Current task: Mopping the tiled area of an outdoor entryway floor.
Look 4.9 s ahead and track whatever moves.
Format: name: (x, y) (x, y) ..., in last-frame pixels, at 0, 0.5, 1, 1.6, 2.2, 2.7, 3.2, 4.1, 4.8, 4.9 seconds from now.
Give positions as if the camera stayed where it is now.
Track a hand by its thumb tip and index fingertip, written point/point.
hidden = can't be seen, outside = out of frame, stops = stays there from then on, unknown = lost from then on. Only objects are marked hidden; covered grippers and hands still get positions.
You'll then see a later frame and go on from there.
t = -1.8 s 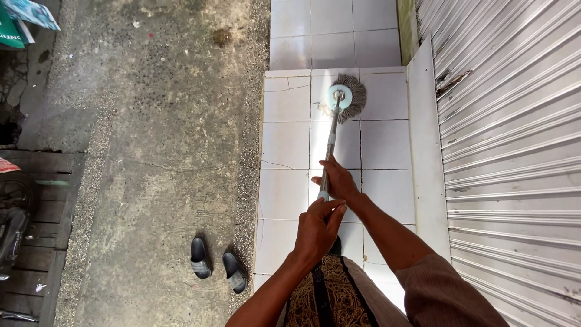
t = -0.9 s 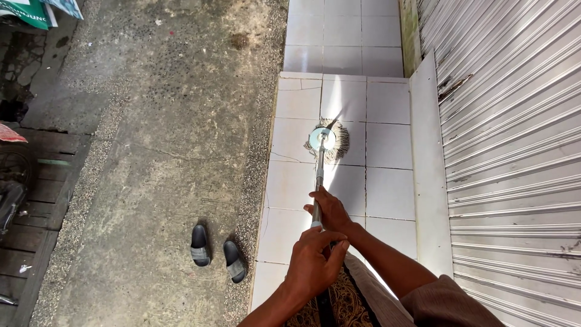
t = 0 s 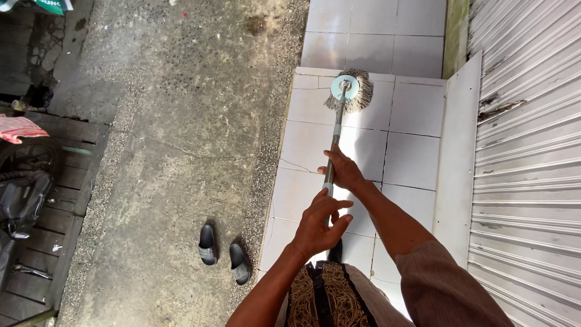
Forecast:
spin mop with light blue head and metal handle: (337, 130) (320, 206) (295, 263) (292, 181) (308, 127) (279, 221) (272, 237) (273, 147) (263, 170) (263, 183)
left hand: (350, 217)/(352, 204) (334, 309)/(336, 294) outside (288, 266)/(292, 255) (302, 199)/(304, 190) outside/(268, 318) outside (275, 214)/(277, 189) (281, 233)/(290, 204) (289, 243)/(297, 220)
right hand: (318, 170)/(327, 153) (304, 234)/(313, 212) (290, 274)/(296, 256) (288, 212)/(290, 195) (299, 166)/(296, 154) (273, 251)/(276, 235) (272, 263)/(275, 245) (282, 212)/(279, 194) (271, 271)/(280, 252) (273, 294)/(282, 273)

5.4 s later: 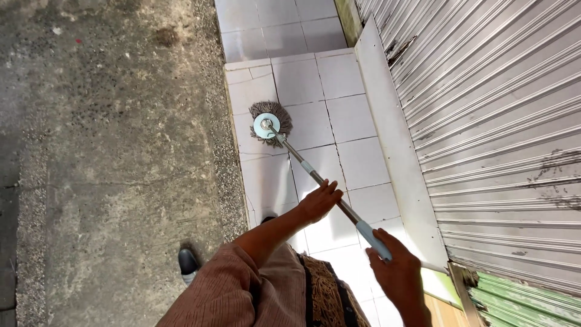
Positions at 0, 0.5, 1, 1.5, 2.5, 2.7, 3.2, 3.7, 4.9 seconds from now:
spin mop with light blue head and metal handle: (306, 166) (281, 133) (271, 100) (284, 140) (265, 113) (260, 98) (282, 126) (320, 196) (276, 124)
left hand: (334, 199)/(340, 193) (301, 166)/(309, 161) (293, 136)/(295, 133) (310, 175)/(316, 166) (286, 146)/(290, 138) (280, 134)/(283, 125) (300, 157)/(305, 151) (341, 226)/(346, 214) (296, 157)/(298, 149)
right hand: (366, 250)/(377, 231) (319, 202)/(326, 187) (303, 161)/(309, 147) (333, 214)/(339, 197) (304, 173)/(311, 160) (294, 156)/(300, 144) (324, 199)/(329, 185) (388, 290)/(396, 273) (311, 197)/(318, 183)

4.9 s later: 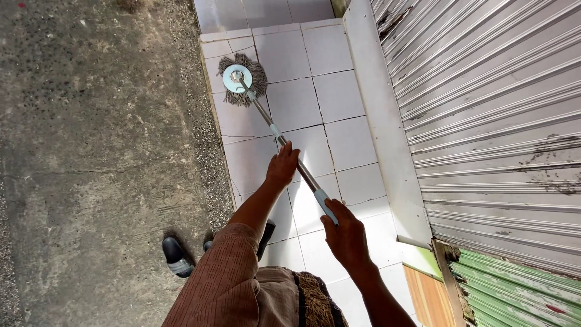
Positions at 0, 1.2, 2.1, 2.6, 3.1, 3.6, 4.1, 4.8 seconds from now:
spin mop with light blue head and metal handle: (275, 130) (341, 234) (296, 162) (326, 226) (342, 270) (313, 214) (286, 173) (335, 260)
left hand: (294, 160)/(296, 151) (351, 251)/(356, 239) (311, 187)/(310, 179) (345, 248)/(343, 240) (356, 284)/(356, 273) (320, 235)/(324, 222) (299, 199)/(302, 184) (352, 277)/(352, 266)
right hand: (322, 217)/(327, 200) outside/(423, 322) (349, 254)/(355, 234) outside/(404, 314) outside (367, 322)/(374, 299) (340, 266)/(345, 246) outside

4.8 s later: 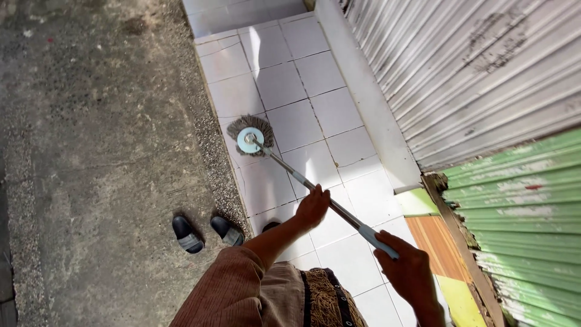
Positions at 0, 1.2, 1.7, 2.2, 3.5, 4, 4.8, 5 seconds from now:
spin mop with light blue head and metal handle: (299, 176) (296, 137) (286, 114) (322, 160) (327, 116) (320, 94) (365, 172) (375, 182)
left hand: (325, 202)/(324, 194) (308, 169)/(310, 161) (303, 147)/(304, 133) (340, 189)/(341, 181) (338, 148)/(342, 138) (333, 133)/(334, 118) (383, 205)/(381, 191) (391, 213)/(390, 199)
right hand: (376, 252)/(381, 232) (338, 214)/(344, 202) (327, 182)/(335, 168) (379, 241)/(384, 226) (371, 183)/(378, 170) (363, 159)/(369, 147) (439, 258)/(441, 240) (449, 272)/(452, 253)

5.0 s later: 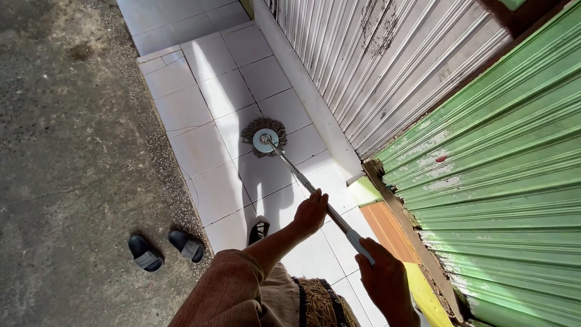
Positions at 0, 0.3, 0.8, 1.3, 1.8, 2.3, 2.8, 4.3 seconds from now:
spin mop with light blue head and metal handle: (301, 178) (300, 167) (276, 116) (266, 95) (291, 133) (322, 183) (318, 162) (323, 141)
left hand: (326, 208)/(325, 195) (319, 197)/(322, 184) (294, 149)/(297, 139) (285, 135)/(287, 117) (310, 169)/(311, 156) (342, 218)/(343, 201) (334, 192)/(336, 180) (341, 177)/(341, 162)
right hand: (356, 257)/(362, 239) (353, 241)/(359, 226) (313, 177)/(320, 165) (303, 155)/(309, 144) (334, 204)/(341, 191) (382, 268)/(387, 252) (368, 236)/(373, 222) (378, 214)/(382, 201)

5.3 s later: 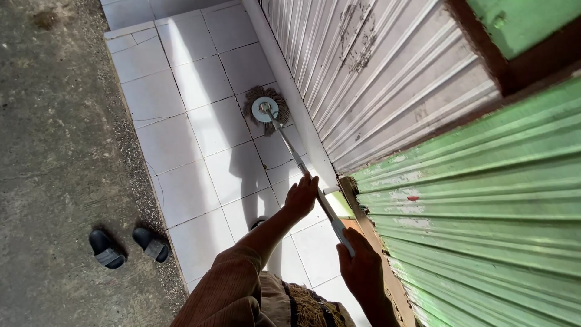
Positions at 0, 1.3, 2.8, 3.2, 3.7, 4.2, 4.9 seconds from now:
spin mop with light blue head and metal handle: (297, 158) (291, 141) (295, 176) (295, 188) (340, 267) outside (335, 280)
left hand: (312, 190)/(315, 177) (307, 178)/(309, 164) (306, 202)/(310, 188) (309, 216)/(312, 201) (358, 294)/(358, 275) outside (355, 305)/(353, 297)
right hand: (340, 246)/(346, 231) (331, 232)/(338, 216) (331, 269)/(339, 252) (336, 286)/(343, 268) outside outside outside

